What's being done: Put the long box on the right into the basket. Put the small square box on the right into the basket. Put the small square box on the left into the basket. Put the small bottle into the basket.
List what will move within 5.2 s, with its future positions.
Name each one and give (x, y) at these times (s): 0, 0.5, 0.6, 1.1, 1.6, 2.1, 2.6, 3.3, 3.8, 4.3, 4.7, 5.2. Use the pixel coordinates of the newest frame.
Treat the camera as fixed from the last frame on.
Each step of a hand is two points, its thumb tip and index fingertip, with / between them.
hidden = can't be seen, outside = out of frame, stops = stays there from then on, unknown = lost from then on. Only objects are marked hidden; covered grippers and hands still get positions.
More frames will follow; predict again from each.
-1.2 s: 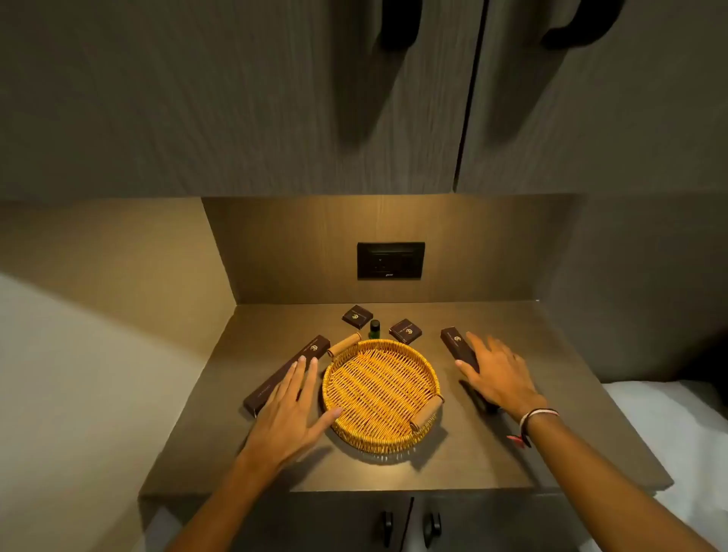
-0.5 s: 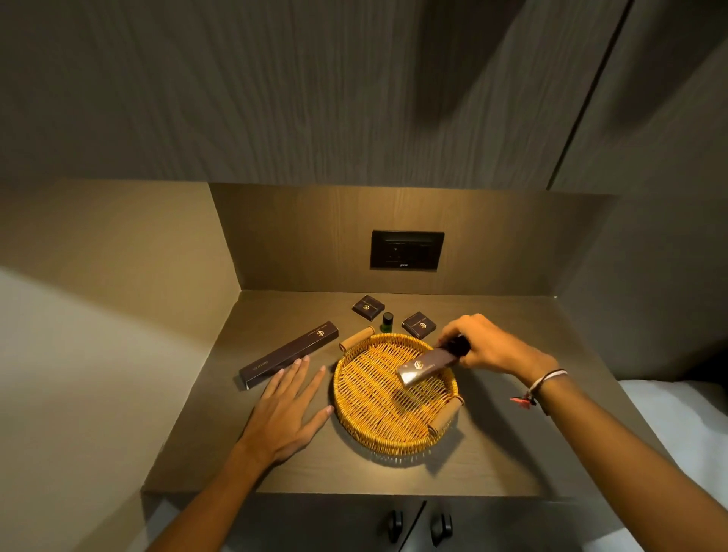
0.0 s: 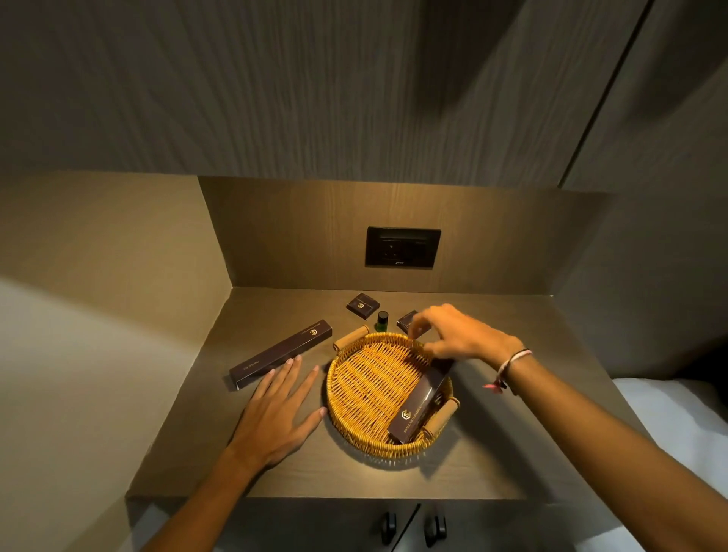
small square brown box: (408, 322) (409, 319) (411, 306) (352, 403) (362, 408) stops
small square brown box: (363, 305) (363, 305) (363, 305) (363, 305) (357, 305) (353, 285) (372, 384) (379, 385) stops
small green bottle with black cap: (381, 322) (381, 322) (381, 322) (381, 322) (381, 322) (381, 322) (381, 322) (386, 313) (416, 346) (419, 345) (428, 346) (428, 346)
left hand: (322, 410)/(315, 365) (322, 405)/(316, 361) (322, 405)/(315, 362) (322, 405)/(316, 362) (321, 405)/(315, 363) (320, 404)/(314, 362) (322, 404)/(314, 363) (322, 404)/(315, 363) (323, 403)/(315, 362) (322, 404)/(315, 363) (311, 397)/(309, 371) (289, 359)/(284, 344)
right hand: (421, 347)/(409, 334) (410, 325)/(411, 310) (407, 318)/(411, 300) (355, 417)/(352, 390) (354, 307)/(359, 291) (356, 297)/(359, 273) (367, 393)/(367, 366) (383, 324)/(386, 307) (413, 356)/(409, 344) (408, 353)/(400, 333) (477, 317)/(475, 305) (478, 348)/(485, 327)

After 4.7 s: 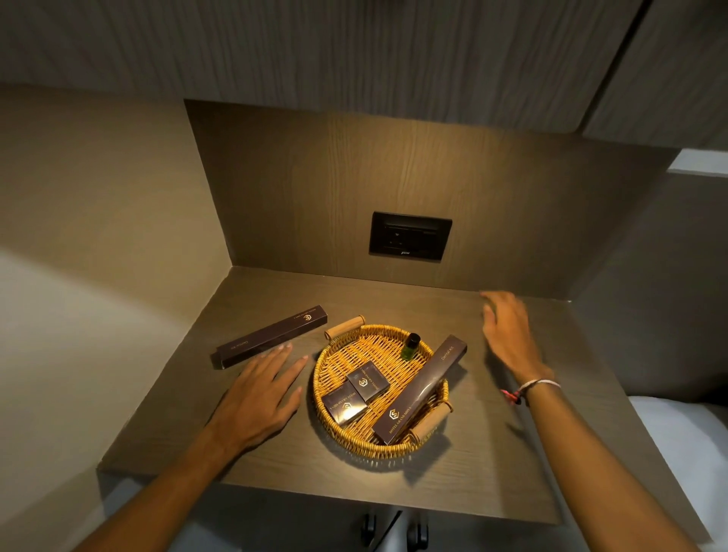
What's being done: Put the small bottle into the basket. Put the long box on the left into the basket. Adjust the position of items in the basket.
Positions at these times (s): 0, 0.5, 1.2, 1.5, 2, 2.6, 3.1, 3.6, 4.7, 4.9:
long dark brown box: (421, 388) (421, 388) (421, 388) (421, 388) (421, 388) (421, 388) (421, 388) (421, 388) (425, 356) (425, 356)
long dark brown box: (273, 336) (278, 332) (375, 327) (375, 334) (377, 329) (366, 336) (366, 336) (366, 336) (359, 353) (359, 352)
left hand: (297, 387)/(298, 359) (279, 345)/(276, 329) (374, 340)/(376, 309) (373, 344)/(371, 322) (377, 344)/(372, 329) (348, 321)/(346, 307) (347, 324)/(358, 310) (342, 338)/(347, 320) (356, 350)/(348, 315) (353, 351)/(348, 315)
right hand: (483, 318)/(482, 304) (481, 351)/(492, 329) (482, 350)/(491, 330) (482, 350)/(492, 330) (483, 350)/(492, 330) (482, 338)/(483, 333) (390, 435)/(405, 423) (432, 398)/(429, 395) (420, 341)/(442, 329) (419, 344)/(440, 330)

